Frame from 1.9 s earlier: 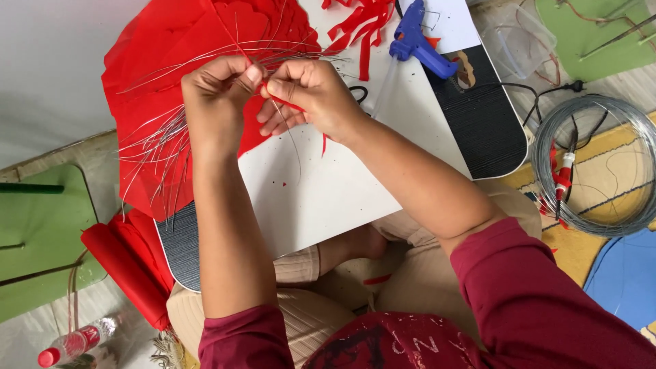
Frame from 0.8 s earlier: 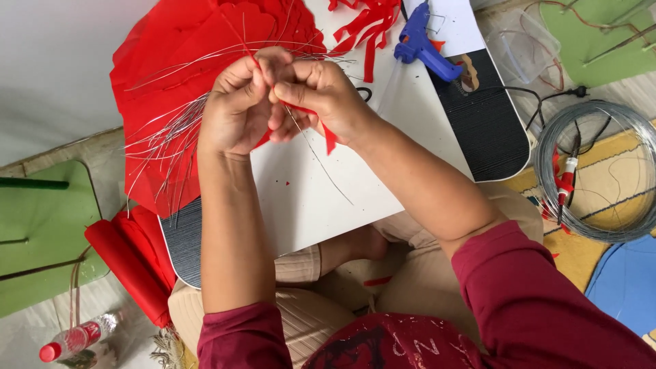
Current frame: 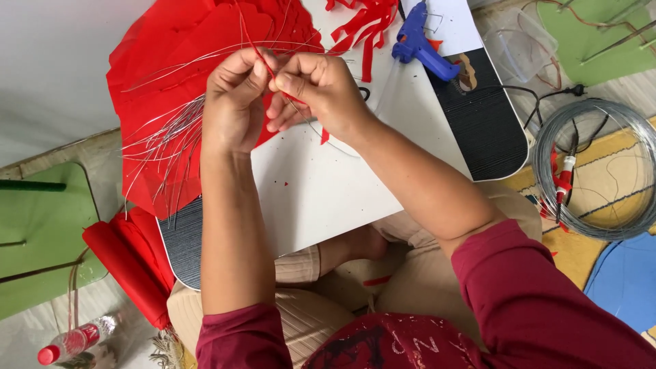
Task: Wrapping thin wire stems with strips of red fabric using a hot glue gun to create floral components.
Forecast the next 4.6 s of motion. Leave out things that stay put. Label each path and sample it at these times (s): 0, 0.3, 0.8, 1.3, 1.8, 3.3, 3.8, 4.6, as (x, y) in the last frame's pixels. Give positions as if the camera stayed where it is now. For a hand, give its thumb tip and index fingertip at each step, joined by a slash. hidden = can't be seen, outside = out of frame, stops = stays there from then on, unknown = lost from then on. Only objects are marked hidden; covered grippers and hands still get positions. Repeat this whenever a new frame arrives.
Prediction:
thin wire wrapped in red fabric strip: (266, 68) (276, 63) (261, 66) (267, 55) (259, 55) (264, 62) (240, 51) (223, 58)
left hand: (267, 63)/(273, 66) (277, 62)/(274, 64) (267, 65)/(259, 72) (276, 58)/(280, 41) (266, 69)/(268, 78) (261, 52)/(257, 32) (270, 67)/(265, 59) (234, 59)/(219, 47)
right hand: (275, 78)/(274, 90) (279, 69)/(285, 84) (273, 82)/(275, 91) (277, 77)/(279, 85) (281, 88)/(272, 89) (280, 76)/(281, 83) (273, 92)/(273, 97) (260, 93)/(269, 103)

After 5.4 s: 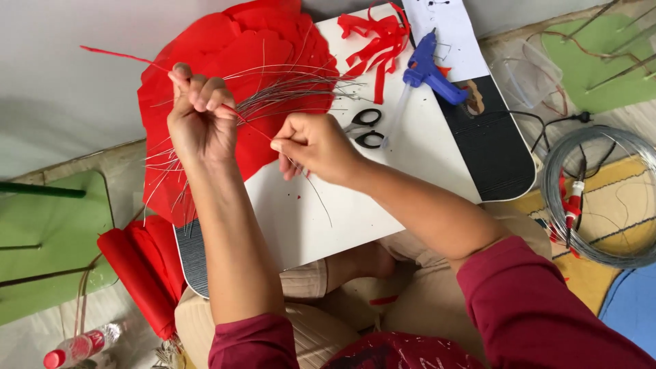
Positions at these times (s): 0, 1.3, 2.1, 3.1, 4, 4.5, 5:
thin wire wrapped in red fabric strip: (223, 106) (273, 76) (269, 81) (276, 78) (288, 89) (282, 96) (282, 90)
left hand: (185, 77)/(179, 75) (295, 79)/(285, 91) (274, 83)/(279, 90) (283, 75)/(289, 80) (305, 84)/(309, 81) (305, 83)/(307, 82) (301, 83)/(305, 85)
right hand: (274, 143)/(282, 153) (306, 102)/(306, 112) (295, 110)/(290, 116) (297, 101)/(297, 105) (318, 76)/(324, 83) (313, 77)/(319, 84) (312, 78)/(311, 83)

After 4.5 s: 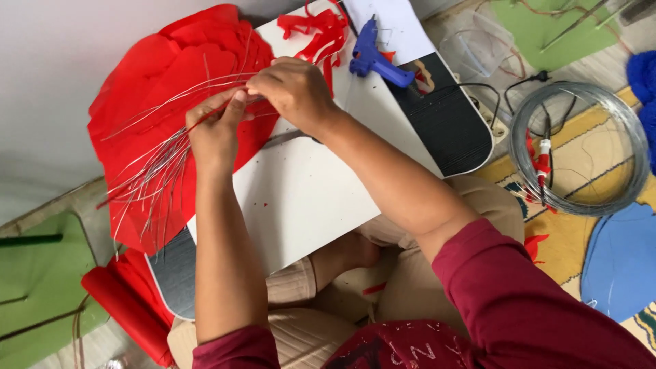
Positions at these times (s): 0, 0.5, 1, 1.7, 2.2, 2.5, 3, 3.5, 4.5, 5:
thin wire wrapped in red fabric strip: (220, 108) (221, 101) (188, 107) (175, 104) (161, 109) (168, 109) stops
blue hot glue gun: (373, 55) (373, 55) (373, 55) (367, 46) outside (288, 63) (263, 88) (262, 95) (258, 107) (260, 101)
left hand: (241, 91)/(245, 89) (240, 91)/(245, 92) (205, 83)/(207, 79) (190, 78)/(193, 73) (177, 79)/(182, 74) (189, 78)/(193, 74) (186, 78)/(193, 76) (188, 75)/(199, 76) stops
right hand: (245, 84)/(253, 90) (248, 84)/(247, 90) (261, 55)/(268, 63) (379, 72)/(389, 39) (397, 1)/outside (285, 104)/(284, 98) (270, 114)/(268, 107) (273, 115)/(269, 104) (273, 117)/(270, 98) (278, 112)/(274, 93)

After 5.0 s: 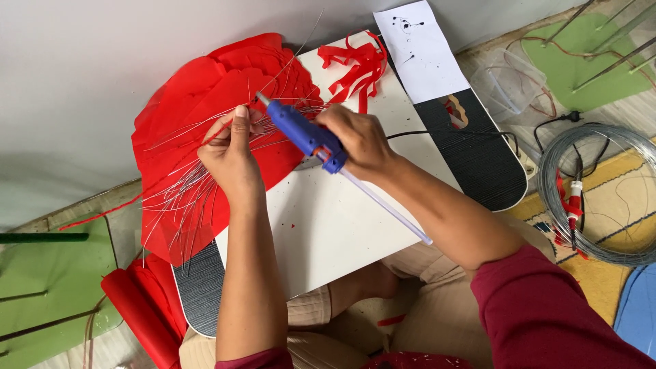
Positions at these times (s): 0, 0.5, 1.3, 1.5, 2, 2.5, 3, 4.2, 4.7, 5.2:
thin wire wrapped in red fabric strip: (218, 132) (219, 132) (219, 131) (219, 132) (214, 129) (205, 131) (214, 131) (254, 145) (268, 141) (260, 120)
blue hot glue gun: (305, 134) (307, 135) (308, 132) (313, 130) (331, 120) (412, 85) (425, 98) stops
left hand: (241, 107)/(252, 108) (243, 108)/(252, 109) (242, 107)/(251, 109) (243, 107)/(251, 109) (228, 110)/(234, 110) (226, 107)/(232, 106) (237, 109)/(245, 107) (290, 132)/(294, 130) (304, 127)/(311, 130) (284, 114)/(293, 115)
right hand: (318, 144)/(318, 126) (320, 146)/(320, 126) (318, 141)/(321, 123) (320, 139)/(323, 121) (339, 118)/(335, 108) (416, 110)/(434, 84) (279, 135)/(286, 113) (307, 116)/(310, 115) (312, 144)/(310, 151) (307, 132)/(310, 145)

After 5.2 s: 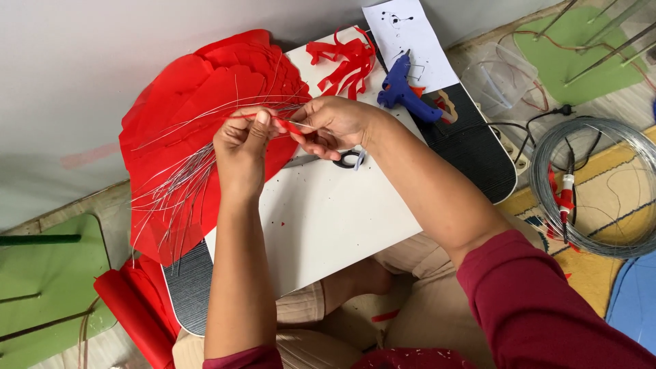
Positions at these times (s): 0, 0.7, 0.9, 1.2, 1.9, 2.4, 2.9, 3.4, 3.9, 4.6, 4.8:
thin wire wrapped in red fabric strip: (244, 117) (206, 120) (213, 124) (214, 121) (234, 113) (232, 103) (243, 107) (219, 107) (226, 104) (228, 103) (232, 110)
left hand: (268, 111)/(278, 112) (235, 108)/(243, 108) (242, 108)/(248, 113) (239, 112)/(249, 117) (250, 112)/(261, 115) (249, 113)/(242, 93) (264, 109)/(260, 117) (242, 115)/(226, 97) (254, 110)/(248, 95) (251, 111)/(243, 92) (266, 111)/(264, 116)
right hand: (292, 129)/(296, 141) (352, 64)/(343, 75) (264, 132)/(283, 128) (274, 112)/(277, 122) (282, 120)/(290, 120) (276, 126)/(286, 125) (278, 123)/(289, 121) (272, 133)/(279, 131) (282, 119)/(290, 119) (274, 127)/(287, 122) (279, 117)/(284, 121)

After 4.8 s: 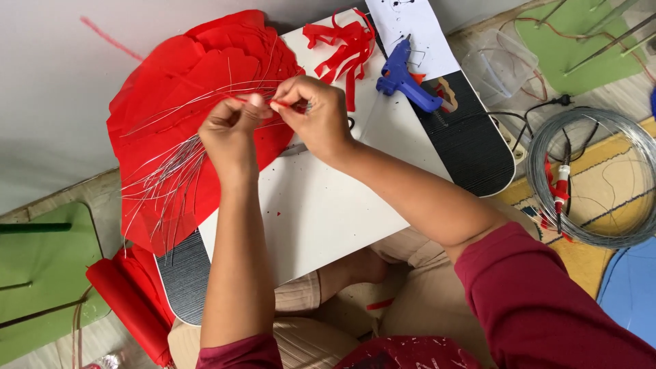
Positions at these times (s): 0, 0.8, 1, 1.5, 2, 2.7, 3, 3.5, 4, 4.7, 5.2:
thin wire wrapped in red fabric strip: (223, 94) (204, 101) (241, 87) (186, 105) (163, 114) (219, 94) (233, 87) (220, 112) (211, 123) (231, 124) (201, 115)
left hand: (259, 96)/(257, 101) (251, 104)/(254, 94) (222, 90)/(239, 88) (176, 97)/(182, 92) (172, 114)/(151, 113) (251, 99)/(251, 106) (252, 95)/(260, 106) (267, 108)/(271, 104) (272, 115)/(274, 103) (262, 101)/(263, 94) (216, 95)/(224, 87)
right hand: (272, 102)/(278, 107) (267, 118)/(270, 121) (276, 97)/(282, 104) (258, 140)/(262, 147) (260, 143)/(266, 148) (270, 110)/(274, 112) (272, 107)/(278, 112) (284, 95)/(283, 109) (285, 89)/(283, 102) (305, 102)/(322, 20) (415, 93)/(429, 47)

